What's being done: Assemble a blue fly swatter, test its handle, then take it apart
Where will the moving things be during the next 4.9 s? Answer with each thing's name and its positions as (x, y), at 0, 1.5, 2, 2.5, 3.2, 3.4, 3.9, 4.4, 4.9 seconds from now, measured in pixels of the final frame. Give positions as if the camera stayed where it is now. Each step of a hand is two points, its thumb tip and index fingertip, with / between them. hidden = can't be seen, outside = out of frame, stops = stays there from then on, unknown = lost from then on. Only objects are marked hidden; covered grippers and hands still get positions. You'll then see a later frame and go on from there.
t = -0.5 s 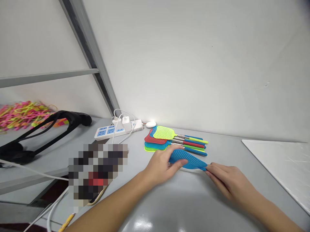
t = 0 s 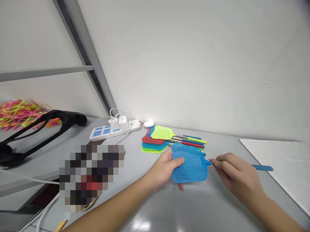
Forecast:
blue fly swatter head: (189, 164) (229, 163) stops
telescopic metal rod: hidden hidden hidden (226, 164) hidden hidden hidden (199, 220) (203, 184)
blue handle grip: (262, 168) hidden (218, 174) (199, 168) (197, 173) (196, 177) (193, 188) (192, 224) (153, 224)
left hand: (188, 159)/(189, 153) (243, 192)/(248, 180) (212, 201)/(216, 170) (200, 174)/(195, 170) (194, 172)/(192, 172) (190, 181)/(193, 184) (191, 189)/(184, 187) outside outside
right hand: (215, 163)/(216, 167) (237, 176)/(227, 174) (250, 214)/(238, 220) unknown

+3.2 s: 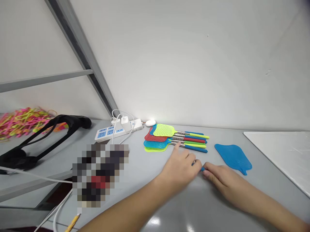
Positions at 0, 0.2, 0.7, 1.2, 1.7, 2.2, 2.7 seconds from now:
telescopic metal rod: hidden hidden hidden (202, 210) (205, 177) (199, 175) (181, 181)
blue handle grip: (200, 168) (199, 171) (196, 182) (194, 214) (157, 215) (178, 157) (184, 162)
left hand: (197, 167)/(195, 166) (193, 175)/(196, 178) (194, 183)/(188, 181) (197, 225)/outside outside/(147, 225) (181, 160)/(179, 164) (186, 165)/(189, 162)
right hand: (205, 170)/(210, 182) (206, 177)/(212, 191) (201, 183)/(207, 193) (212, 203)/(217, 215) (238, 180)/(236, 181) (210, 177)/(213, 179) (195, 182)/(191, 181)

